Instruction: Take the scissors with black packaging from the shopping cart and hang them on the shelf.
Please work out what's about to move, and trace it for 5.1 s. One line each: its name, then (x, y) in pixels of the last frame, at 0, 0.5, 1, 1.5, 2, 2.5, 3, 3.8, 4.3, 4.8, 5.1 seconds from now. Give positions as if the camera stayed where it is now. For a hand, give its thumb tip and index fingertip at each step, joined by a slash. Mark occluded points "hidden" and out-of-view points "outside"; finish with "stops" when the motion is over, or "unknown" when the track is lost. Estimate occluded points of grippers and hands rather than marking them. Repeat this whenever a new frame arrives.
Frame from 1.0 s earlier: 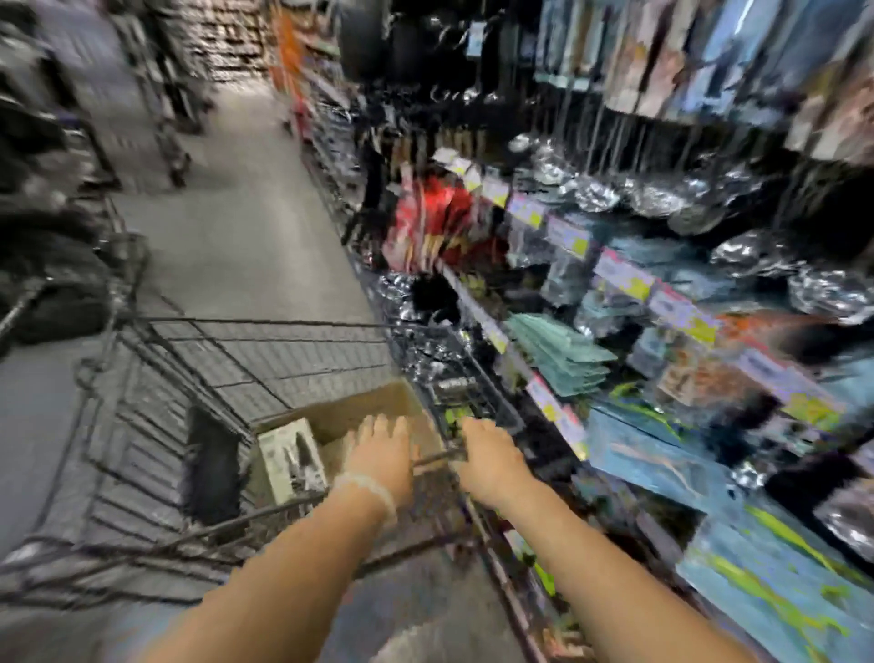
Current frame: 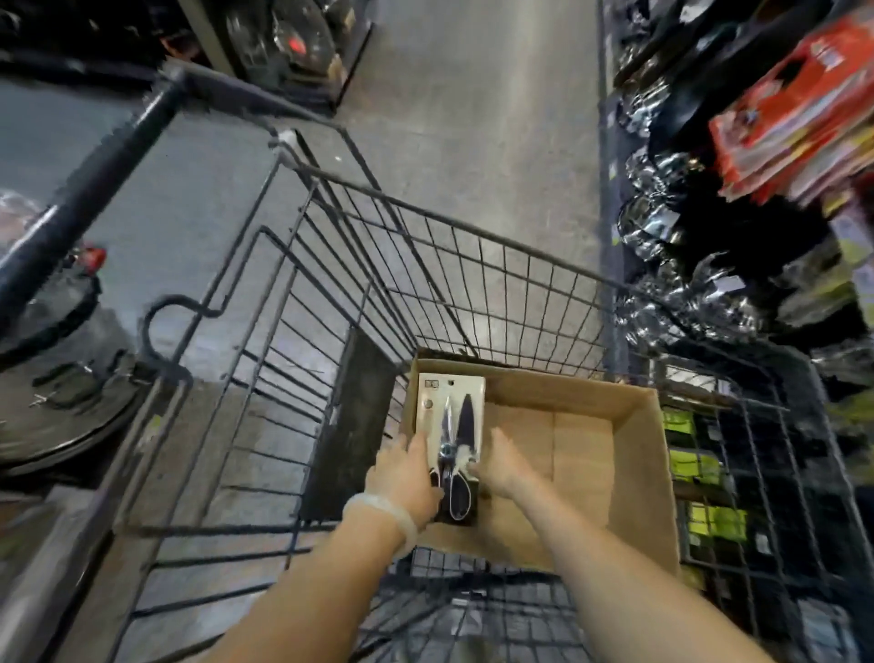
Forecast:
scissors in cream and black packaging: (449, 446) (448, 442) (449, 445) (409, 429) (411, 430) (603, 452) outside hidden hidden hidden hidden
scissors in cream and black packaging: hidden hidden hidden (465, 442) (478, 443) (755, 545) hidden hidden hidden hidden hidden
left hand: (444, 486)/(429, 435) (426, 472)/(410, 435) (435, 483)/(412, 448) (421, 454)/(389, 448) (419, 453)/(390, 447) (606, 525)/(558, 471) unknown
right hand: (466, 464)/(483, 439) (438, 443)/(470, 436) (457, 450)/(468, 439) (466, 431)/(488, 423) (482, 454)/(488, 446) (782, 560)/(787, 548) unknown

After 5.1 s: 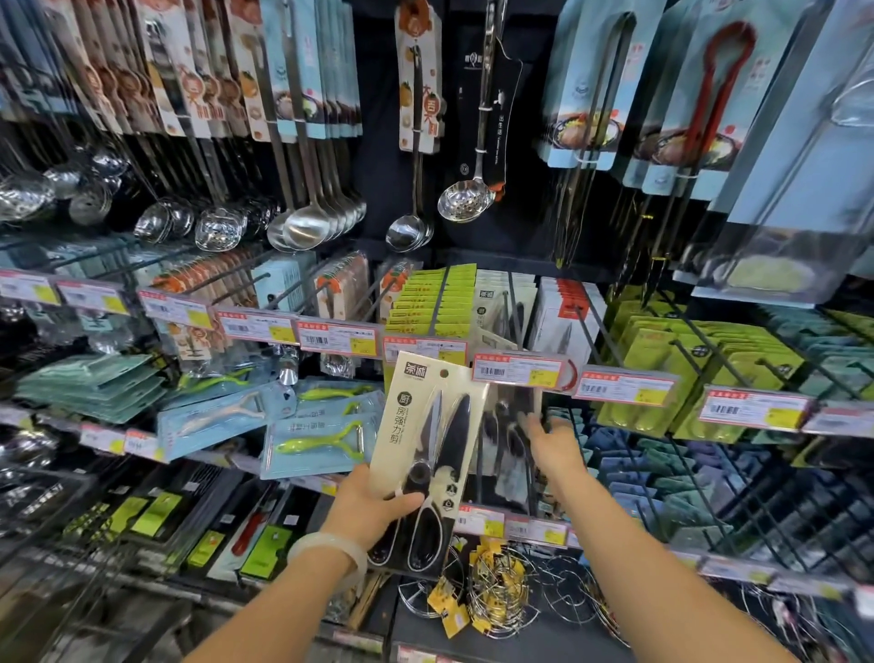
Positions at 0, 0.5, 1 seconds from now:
scissors in cream and black packaging: (426, 462) (487, 477) (500, 453)
left hand: (419, 494)/(390, 476) (482, 506)/(449, 479) (495, 472)/(462, 440)
right hand: (527, 411)/(542, 415) (498, 457)/(500, 443) (514, 429)/(519, 422)

